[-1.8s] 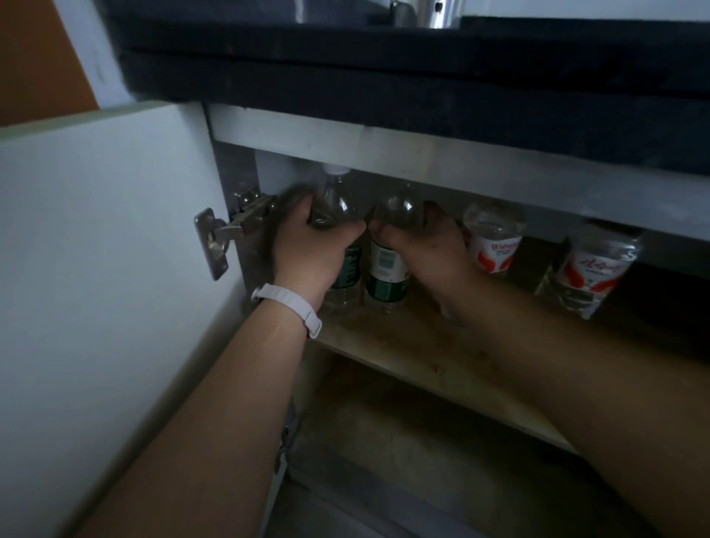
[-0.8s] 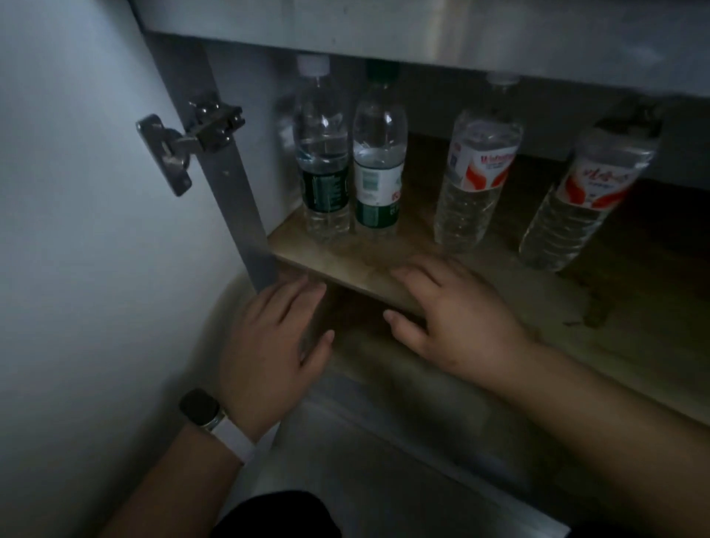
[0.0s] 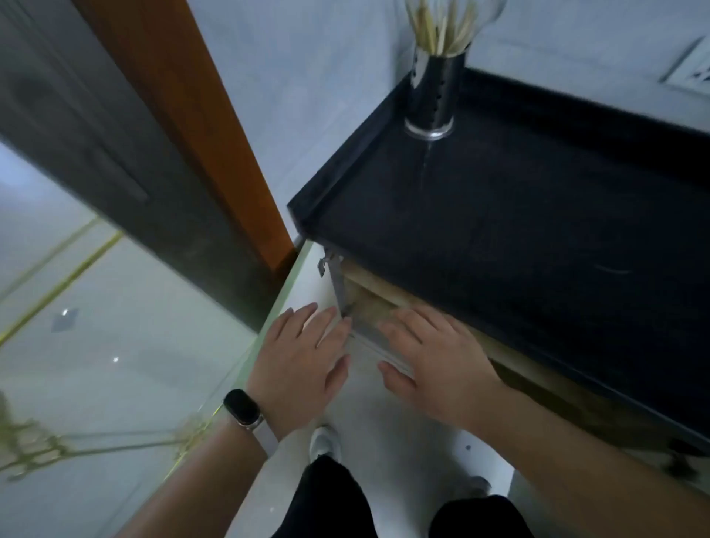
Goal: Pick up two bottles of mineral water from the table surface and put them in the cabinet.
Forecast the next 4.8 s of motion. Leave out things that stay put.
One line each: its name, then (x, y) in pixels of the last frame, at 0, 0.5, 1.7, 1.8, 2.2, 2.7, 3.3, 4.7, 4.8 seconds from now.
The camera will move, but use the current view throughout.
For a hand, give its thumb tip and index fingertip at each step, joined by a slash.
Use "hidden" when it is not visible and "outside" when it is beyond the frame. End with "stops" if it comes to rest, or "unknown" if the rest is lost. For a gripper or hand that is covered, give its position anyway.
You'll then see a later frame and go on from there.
left hand: (341, 356)/(339, 324) (475, 264)/(487, 217) unknown
right hand: (387, 364)/(387, 333) (579, 323)/(594, 265) unknown

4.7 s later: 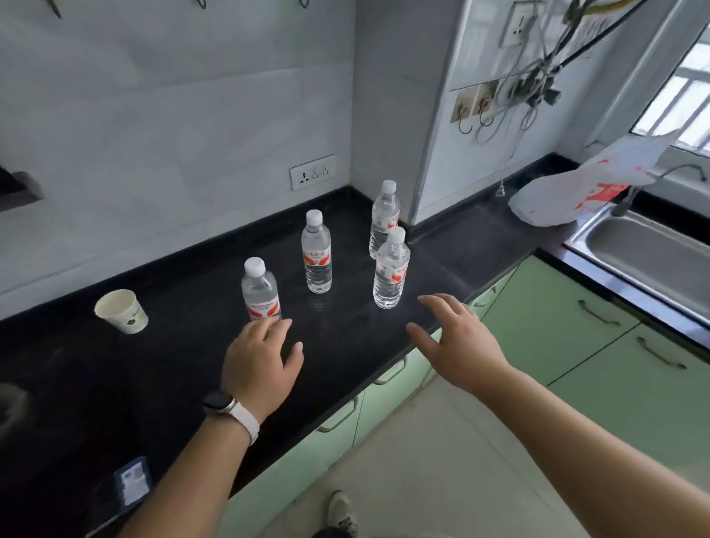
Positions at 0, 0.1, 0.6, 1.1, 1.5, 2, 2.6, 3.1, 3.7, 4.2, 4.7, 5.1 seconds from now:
water bottle with red and white label: (261, 297) (261, 297) (263, 301) (267, 297) (279, 296) (256, 329) outside hidden hidden hidden hidden hidden
water bottle with red and white label: (390, 270) (390, 270) (390, 270) (392, 268) (386, 265) (352, 275) (298, 420) outside hidden hidden hidden hidden
left hand: (297, 347)/(284, 332) (283, 341)/(270, 332) (281, 313)/(255, 299) (290, 299)/(262, 285) (301, 292)/(273, 284) (285, 319)/(250, 321) outside unknown
right hand: (409, 324)/(417, 297) (403, 315)/(415, 290) (395, 293)/(418, 272) (384, 283)/(395, 261) (382, 280)/(383, 258) (356, 292)/(349, 269) (315, 457)/(290, 419) outside unknown

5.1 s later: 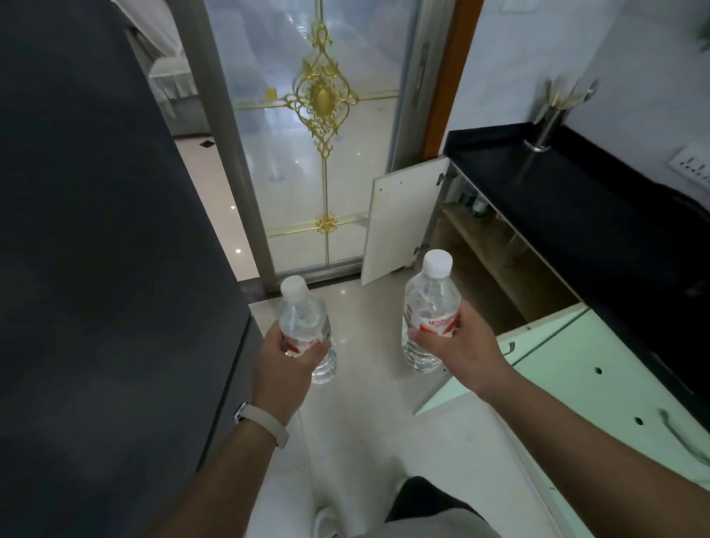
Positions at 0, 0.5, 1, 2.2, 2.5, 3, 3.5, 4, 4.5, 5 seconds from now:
water bottle with red and white label: (306, 332) (336, 239) (394, 174) (451, 168) (456, 194) (455, 228) (470, 215) (475, 208) stops
water bottle with red and white label: (429, 312) (424, 231) (467, 173) (482, 177) (479, 206) (473, 234) (484, 229) (491, 222) stops
left hand: (330, 342)/(310, 320) (349, 258)/(334, 239) (396, 200)/(393, 181) (449, 188)/(449, 182) (453, 212)/(453, 206) (456, 242)/(458, 233) (475, 224)/(476, 215) (482, 214)/(482, 206) (482, 216)/(483, 206) (460, 239)/(468, 226)
right hand: (408, 331)/(423, 302) (408, 257)/(420, 242) (446, 200)/(461, 188) (466, 196)/(485, 195) (463, 221)/(480, 221) (464, 246)/(478, 244) (481, 235)/(496, 236) (492, 225)/(506, 224) (491, 225)/(505, 223) (489, 238)/(505, 239)

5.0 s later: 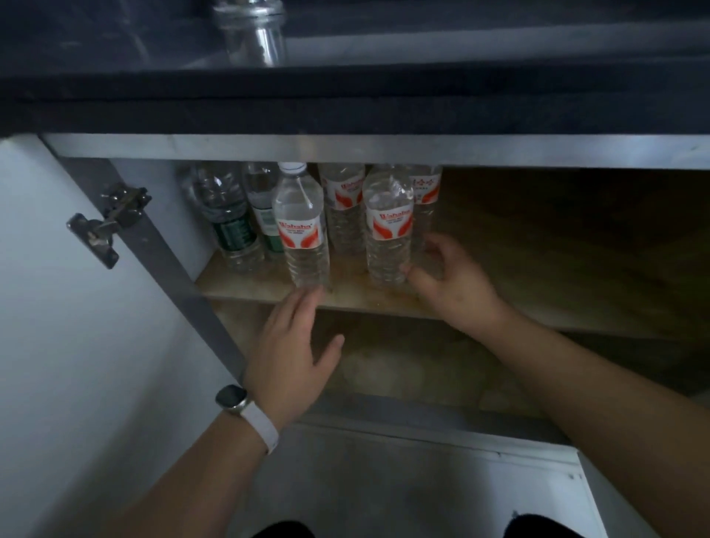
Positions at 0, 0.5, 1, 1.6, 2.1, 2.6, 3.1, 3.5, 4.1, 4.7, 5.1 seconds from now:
left hand: (340, 331)/(319, 283) (327, 397)/(312, 347) unknown
right hand: (400, 262)/(419, 233) (492, 332)/(482, 286) unknown

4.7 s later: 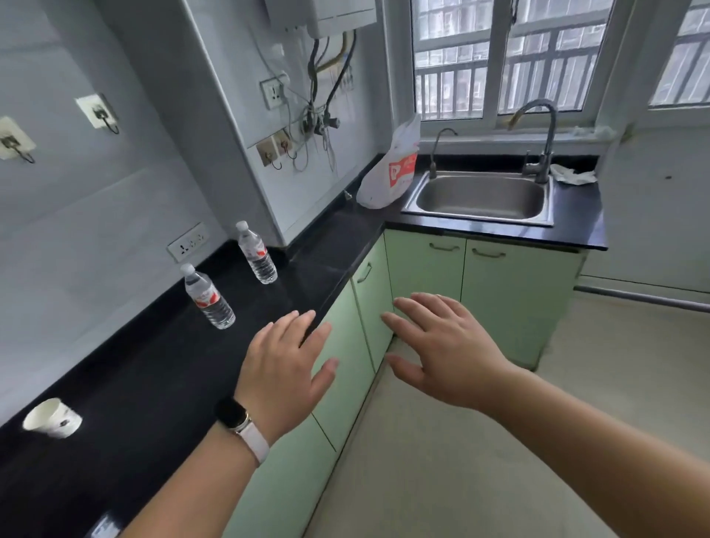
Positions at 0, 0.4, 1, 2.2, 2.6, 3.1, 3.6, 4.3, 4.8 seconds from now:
water bottle with red and white label: (207, 297) (207, 297) (207, 297) (206, 297) (211, 295) (200, 339) outside outside hidden
water bottle with red and white label: (256, 253) (256, 253) (256, 253) (255, 251) (250, 254) (225, 288) (185, 427) outside hidden
left hand: (330, 358)/(319, 329) (308, 319)/(296, 301) (248, 280)/(241, 272) (222, 293)/(200, 297) (225, 291)/(204, 296) (217, 331)/(191, 340) (182, 521)/outside outside unknown
right hand: (390, 357)/(390, 320) (356, 311)/(353, 285) (280, 265)/(279, 251) (259, 256)/(253, 244) (252, 259)/(244, 249) (232, 295)/(215, 281) (204, 437)/(167, 428) outside unknown

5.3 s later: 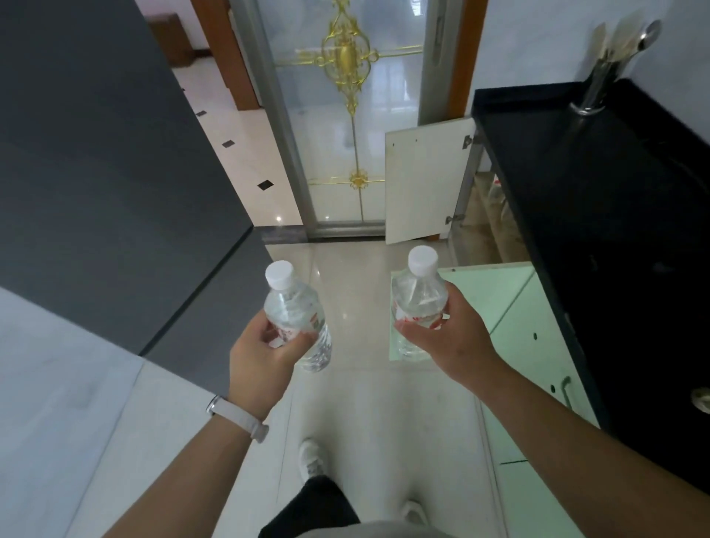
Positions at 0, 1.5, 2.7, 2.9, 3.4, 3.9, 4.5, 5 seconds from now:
water bottle with red and white label: (296, 317) (314, 134) (449, 112) (453, 121) (459, 174) (474, 230) (508, 235) (535, 236)
water bottle with red and white label: (418, 305) (372, 126) (469, 124) (467, 135) (471, 189) (475, 253) (508, 260) (536, 256)
left hand: (312, 332)/(300, 313) (320, 139)/(315, 130) (441, 120)/(452, 112) (445, 130)/(455, 120) (450, 179)/(462, 175) (467, 235)/(476, 231) (504, 239)/(512, 235) (531, 241)/(542, 235)
right hand: (395, 323)/(416, 292) (357, 129)/(376, 124) (457, 121)/(477, 125) (458, 131)/(476, 137) (461, 182)/(477, 192) (467, 245)/(482, 256) (503, 254)/(516, 260) (531, 250)/(545, 256)

